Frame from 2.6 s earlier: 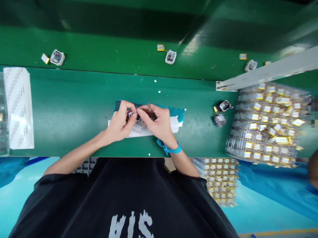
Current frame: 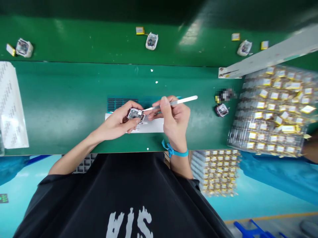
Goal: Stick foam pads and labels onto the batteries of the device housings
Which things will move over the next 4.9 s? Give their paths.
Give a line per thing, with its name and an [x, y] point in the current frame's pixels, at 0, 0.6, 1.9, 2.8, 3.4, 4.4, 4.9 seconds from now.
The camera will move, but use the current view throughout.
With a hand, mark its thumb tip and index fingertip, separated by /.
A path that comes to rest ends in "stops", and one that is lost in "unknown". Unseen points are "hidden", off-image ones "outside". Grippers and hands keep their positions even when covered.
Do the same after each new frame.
purple and white device housing with battery: [136, 116] [132, 102] [129, 98] [140, 117] [101, 87] [104, 86] hidden
metal tweezers: [170, 104] [164, 100] [163, 106] [158, 112] [166, 103] [143, 117] [146, 116]
left hand: [142, 118]/[142, 112] [144, 114]/[142, 108] [136, 108]/[141, 107] [135, 113]/[141, 112] [115, 77]/[115, 80] [125, 92]/[115, 97] [129, 91]/[121, 94]
right hand: [162, 95]/[155, 106] [153, 96]/[145, 105] [155, 101]/[146, 105] [151, 112]/[143, 110] [156, 95]/[149, 85] [135, 111]/[123, 109] [136, 110]/[126, 104]

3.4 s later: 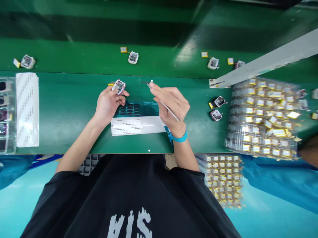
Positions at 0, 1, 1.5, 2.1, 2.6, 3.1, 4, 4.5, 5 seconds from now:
purple and white device housing with battery: [119, 87] [124, 85] [126, 83] [117, 77] [80, 54] stops
white device housing with battery: [133, 58] [133, 58] [133, 58] [133, 58] [120, 53] [116, 73] [126, 99] [131, 104] [130, 102]
metal tweezers: [164, 104] [145, 118] [148, 116] [154, 113] [147, 117] [148, 105] [145, 108] [146, 110] [146, 111]
left hand: [122, 85]/[121, 87] [130, 97]/[121, 101] [133, 96]/[126, 99] [118, 83]/[112, 74] [119, 58]/[120, 50] [124, 73]/[117, 72] [135, 103]/[134, 100] [138, 107]/[138, 105] [137, 105]/[135, 102]
right hand: [156, 99]/[151, 89] [138, 113]/[128, 110] [139, 112]/[131, 106] [144, 107]/[137, 101] [139, 109]/[132, 103] [145, 104]/[137, 102] [137, 106]/[134, 103] [144, 104]/[137, 102] [147, 104]/[137, 101]

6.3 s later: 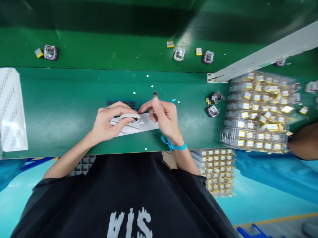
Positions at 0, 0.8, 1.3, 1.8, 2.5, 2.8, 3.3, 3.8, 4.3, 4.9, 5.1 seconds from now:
white device housing with battery: [130, 118] [128, 124] [129, 123] [132, 111] [131, 109] [131, 110] [129, 105] [138, 117] [145, 125] [110, 88] [105, 89]
metal tweezers: [155, 99] [157, 121] [166, 115] [164, 108] [162, 107] [162, 109] [170, 109] [160, 112] [167, 110] [147, 116] [144, 117]
left hand: [135, 117]/[138, 115] [132, 126]/[136, 127] [135, 123]/[137, 124] [145, 121]/[146, 108] [143, 120]/[144, 109] [140, 116]/[144, 109] [133, 109]/[137, 106] [134, 118]/[140, 117] [140, 122]/[145, 123] [120, 95]/[117, 98] [118, 94]/[111, 98]
right hand: [152, 100]/[142, 114] [151, 118]/[148, 123] [162, 109]/[155, 118] [162, 101]/[151, 109] [157, 102]/[148, 110] [157, 103]/[147, 111] [163, 107]/[156, 106] [151, 113]/[146, 112] [157, 106]/[153, 99] [138, 113]/[130, 108] [134, 116]/[125, 115]

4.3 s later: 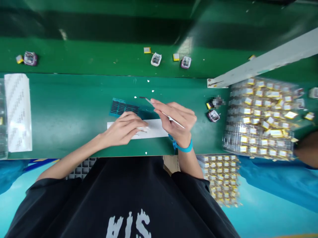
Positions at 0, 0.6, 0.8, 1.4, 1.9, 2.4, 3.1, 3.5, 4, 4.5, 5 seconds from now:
white device housing with battery: [142, 128] [109, 94] [105, 95] [108, 97] [111, 96] [101, 75] [66, 50] stops
white device housing with battery: [156, 59] [156, 59] [156, 59] [156, 59] [156, 59] [156, 59] [139, 57] [131, 82] [125, 106] [122, 105] [129, 110]
metal tweezers: [165, 114] [146, 120] [144, 121] [142, 123] [142, 121] [145, 117] [145, 117] [152, 110] [143, 114] [143, 112] [145, 112]
left hand: [139, 125]/[145, 126] [121, 99]/[118, 102] [118, 98]/[112, 102] [122, 102]/[116, 106] [123, 99]/[118, 96] [107, 76]/[96, 70] [137, 62]/[139, 54] [132, 75]/[131, 68] [131, 103]/[127, 100] [129, 103]/[125, 100] [135, 111]/[136, 107]
right hand: [156, 110]/[152, 103] [138, 117]/[129, 112] [134, 119]/[125, 118] [133, 121]/[122, 118] [133, 118]/[122, 112] [137, 114]/[128, 108] [136, 112]/[131, 107] [148, 105]/[138, 103] [134, 109]/[132, 106] [134, 110]/[130, 107] [140, 107]/[134, 105]

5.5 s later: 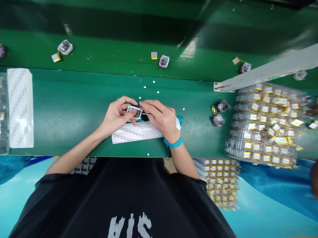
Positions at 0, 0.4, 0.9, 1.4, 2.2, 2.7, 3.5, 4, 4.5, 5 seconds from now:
white device housing with battery: [134, 112] [134, 111] [132, 111] [133, 132] [125, 119] hidden hidden [133, 130] [141, 117] [141, 118]
metal tweezers: [149, 114] [145, 118] [151, 109] [166, 126] [168, 133] [168, 133] [165, 137] [177, 128] [169, 115] [167, 116]
left hand: [140, 112]/[136, 106] [138, 111]/[135, 108] [135, 110]/[134, 109] [135, 131]/[137, 129] [123, 120]/[124, 119] [133, 137]/[140, 137] [133, 135]/[141, 131] [135, 129]/[141, 127] [147, 126]/[148, 113] [144, 125]/[149, 113]
right hand: [147, 107]/[138, 104] [147, 110]/[137, 106] [137, 108]/[136, 108] [167, 117]/[151, 120] [165, 130]/[157, 128] [167, 129]/[158, 128] [163, 133]/[156, 135] [178, 124]/[165, 126] [165, 110]/[153, 115] [162, 111]/[151, 116]

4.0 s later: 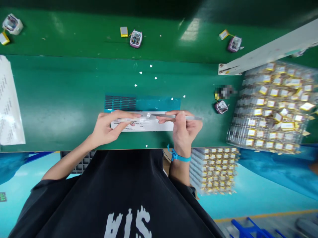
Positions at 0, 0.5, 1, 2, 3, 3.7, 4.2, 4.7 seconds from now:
white device housing with battery: [128, 120] [137, 106] [136, 107] [132, 113] [112, 73] [117, 83] [122, 86] [112, 83]
metal tweezers: [176, 117] [167, 102] [165, 104] [164, 113] [169, 91] [153, 91] [153, 88] [147, 101]
left hand: [131, 120]/[137, 118] [143, 115]/[145, 101] [140, 115]/[145, 101] [129, 111]/[135, 111] [113, 74]/[116, 79] [119, 84]/[112, 88] [123, 87]/[117, 91] [117, 83]/[108, 88]
right hand: [178, 112]/[163, 115] [163, 96]/[149, 103] [159, 98]/[147, 104] [156, 113]/[148, 112] [161, 88]/[149, 83] [145, 91]/[137, 87] [145, 87]/[139, 87] [141, 100]/[132, 96]

